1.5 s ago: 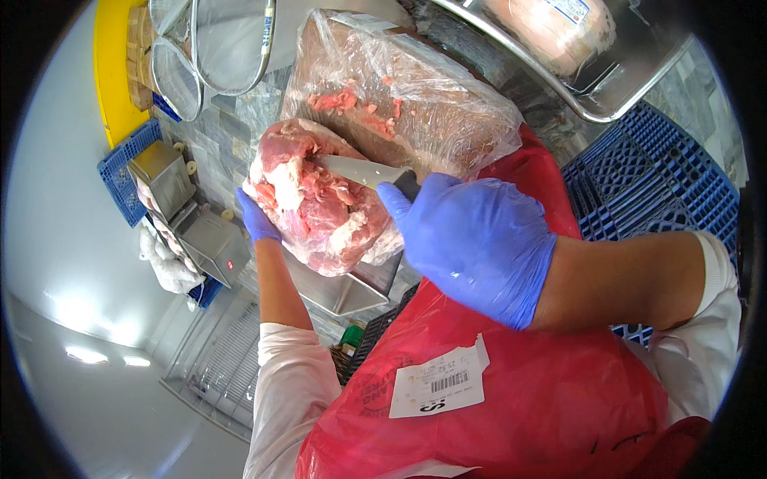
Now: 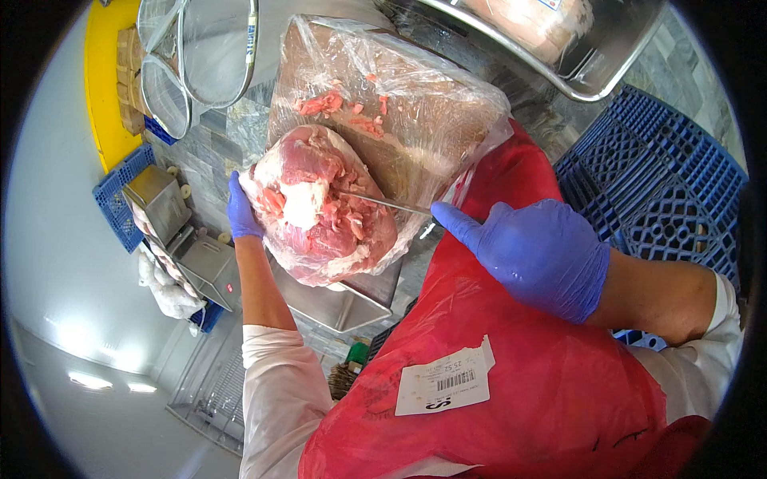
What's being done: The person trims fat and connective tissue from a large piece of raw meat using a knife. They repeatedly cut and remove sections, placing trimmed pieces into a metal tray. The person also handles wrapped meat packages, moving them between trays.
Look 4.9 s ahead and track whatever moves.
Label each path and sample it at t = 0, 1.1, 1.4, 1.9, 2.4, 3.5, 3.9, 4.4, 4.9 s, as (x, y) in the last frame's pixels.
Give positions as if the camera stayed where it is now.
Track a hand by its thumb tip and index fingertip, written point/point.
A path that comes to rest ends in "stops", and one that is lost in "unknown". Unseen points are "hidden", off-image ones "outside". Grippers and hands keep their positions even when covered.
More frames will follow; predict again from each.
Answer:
large raw pork leg: (319, 206) (312, 204) (314, 205) (315, 208) (320, 205) (319, 203) (323, 198) (328, 201) (330, 196)
black-handled knife: (410, 210) (391, 203) (390, 203) (377, 200) (406, 185) (387, 182) (364, 174) (409, 161) (415, 110)
left hand: (236, 173)/(259, 169) (231, 191)/(252, 178) (231, 190)/(253, 180) (238, 193)/(257, 185) (242, 204)/(261, 186) (250, 194)/(263, 181) (250, 198)/(268, 179) (246, 197)/(262, 180) (237, 176)/(262, 161)
right hand: (495, 251)/(456, 204) (439, 247)/(418, 215) (443, 249)/(424, 218) (423, 246)/(406, 215) (468, 227)/(443, 196) (441, 226)/(416, 191) (409, 224)/(393, 187) (485, 200)/(454, 166) (515, 132)/(460, 109)

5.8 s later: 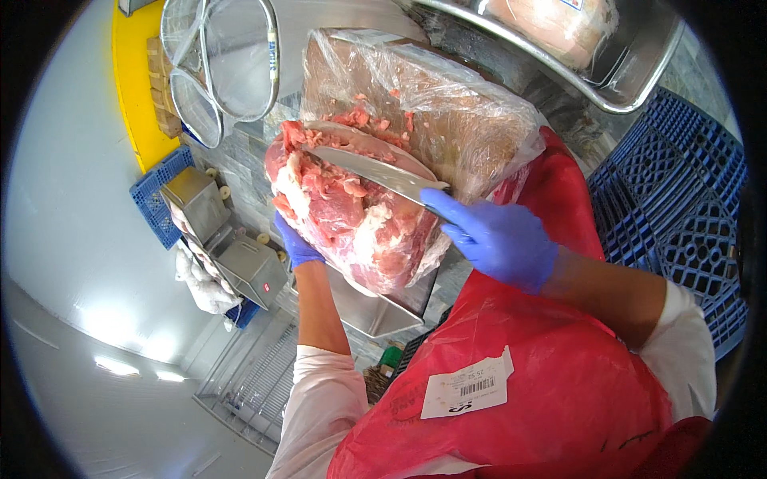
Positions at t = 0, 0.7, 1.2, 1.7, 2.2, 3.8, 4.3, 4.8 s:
black-handled knife: (393, 178) (453, 167) (484, 166) (487, 140) (447, 171) (458, 177) (457, 167) (457, 180)
left hand: (286, 197)/(296, 187) (276, 190)/(294, 180) (272, 179)/(298, 176) (266, 176)/(301, 179) (280, 188)/(295, 174) (283, 181)/(296, 167) stops
right hand: (448, 234)/(426, 195) (526, 196)/(510, 168) (559, 202)/(563, 175) (555, 164)/(553, 138) (509, 200)/(499, 182) (510, 210)/(511, 185) (519, 200)/(526, 171) (517, 222)/(525, 204)

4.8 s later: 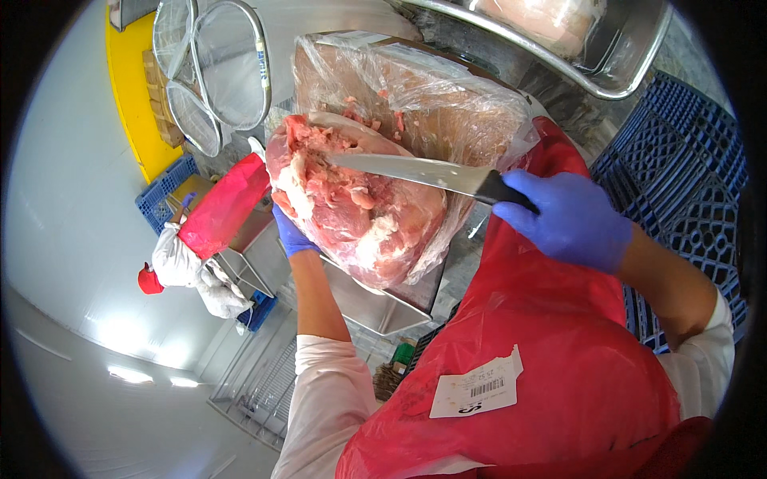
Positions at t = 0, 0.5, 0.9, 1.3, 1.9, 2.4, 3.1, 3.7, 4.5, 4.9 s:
black-handled knife: (441, 175) (450, 149) (427, 194) (424, 201) (446, 181) (440, 182) (393, 183) (450, 147) (370, 167) (437, 159)
left hand: (280, 186)/(294, 170) (270, 176)/(283, 161) (283, 184)/(291, 172) (281, 187)/(290, 178) (276, 184)/(290, 174) (274, 185)/(289, 196) (286, 191)/(292, 175) (272, 188)/(290, 185) (291, 196)/(296, 200) (282, 189)/(291, 197)
right hand: (503, 213)/(513, 194) (512, 168)/(524, 148) (482, 240)/(498, 224) (476, 250)/(488, 225) (512, 224)/(526, 202) (496, 217)/(512, 201) (444, 233)/(465, 218) (524, 178)/(537, 133) (423, 204)/(440, 203) (506, 181)/(531, 175)

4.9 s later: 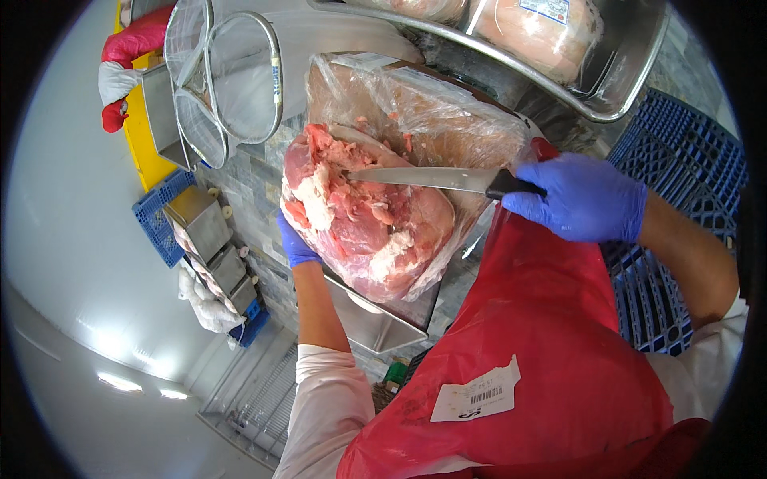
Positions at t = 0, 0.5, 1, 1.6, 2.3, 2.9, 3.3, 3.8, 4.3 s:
large raw pork leg: (367, 213) (362, 213) (358, 211) (360, 213) (372, 201) (391, 170) (380, 180) (365, 219) (367, 216)
black-handled knife: (449, 178) (442, 212) (465, 221) (476, 204) (394, 335) (400, 284) (416, 243) (421, 183) (426, 145)
left hand: (289, 202)/(297, 211) (289, 202)/(296, 212) (284, 203)/(293, 212) (286, 201)/(291, 210) (285, 206)/(300, 188) (298, 197)/(320, 193) (296, 213)/(304, 210) (341, 167)/(291, 183) (320, 191)/(293, 188)
right hand: (513, 200)/(534, 195) (480, 257)/(496, 241) (466, 258)/(483, 252) (500, 227)/(525, 251) (455, 252)/(485, 257) (460, 238)/(492, 208) (474, 196)/(510, 176) (479, 170)/(495, 153) (355, 157)/(349, 150)

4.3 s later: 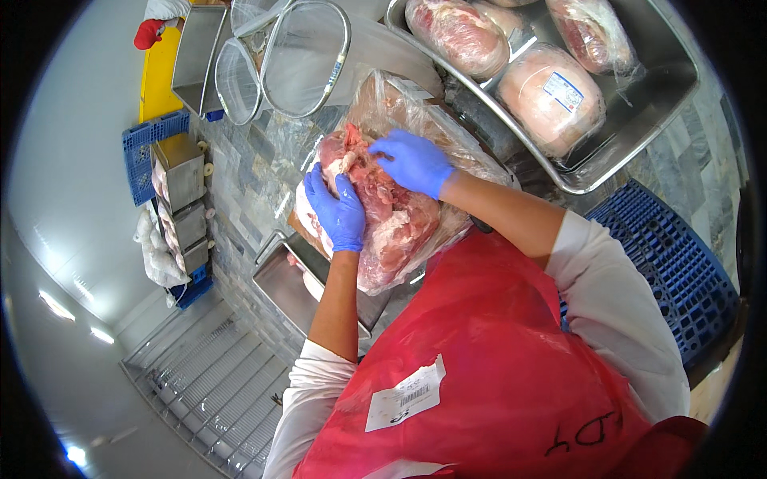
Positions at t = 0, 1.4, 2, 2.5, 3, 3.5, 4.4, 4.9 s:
large raw pork leg: (369, 207) (363, 220) (360, 217) (361, 216) (363, 216) (361, 216) (392, 184) (439, 134)
left hand: (341, 176)/(318, 165) (329, 191)/(315, 172) (327, 190)/(313, 173) (328, 189)/(314, 172) (329, 190)/(316, 173) (328, 189)/(316, 173) (332, 232)/(327, 226) (356, 232)/(373, 211)
right hand: (378, 159)/(375, 152) (363, 156)/(364, 149) (391, 159)/(386, 167) (382, 170)/(364, 168) (423, 221)/(414, 218) (369, 172)/(368, 170) (375, 172)/(376, 139) (389, 89)/(388, 97)

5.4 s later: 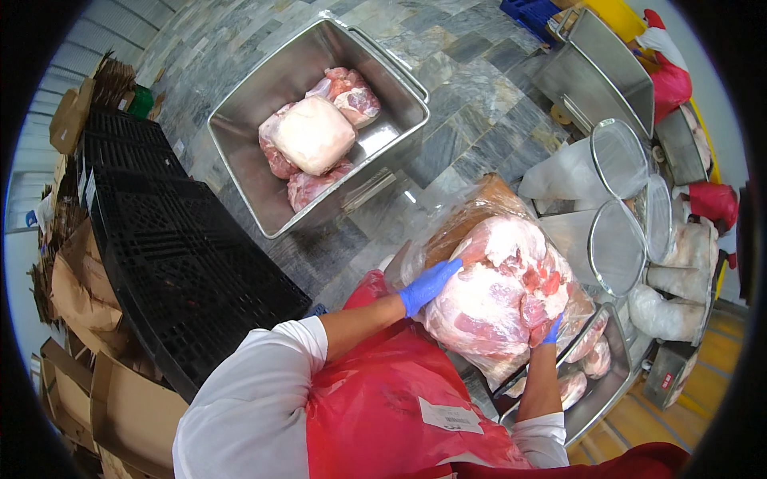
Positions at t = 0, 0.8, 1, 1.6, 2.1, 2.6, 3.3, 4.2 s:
large raw pork leg: (497, 291) (427, 177) (376, 123) (373, 133) (373, 133) hidden hidden hidden
left hand: (458, 261)/(466, 268) (336, 163)/(361, 160) (324, 188)/(356, 194) (255, 265)/(256, 271) (373, 179)/(371, 186) (346, 217)/(342, 222) (453, 284)/(449, 269) (537, 379)/(537, 369)

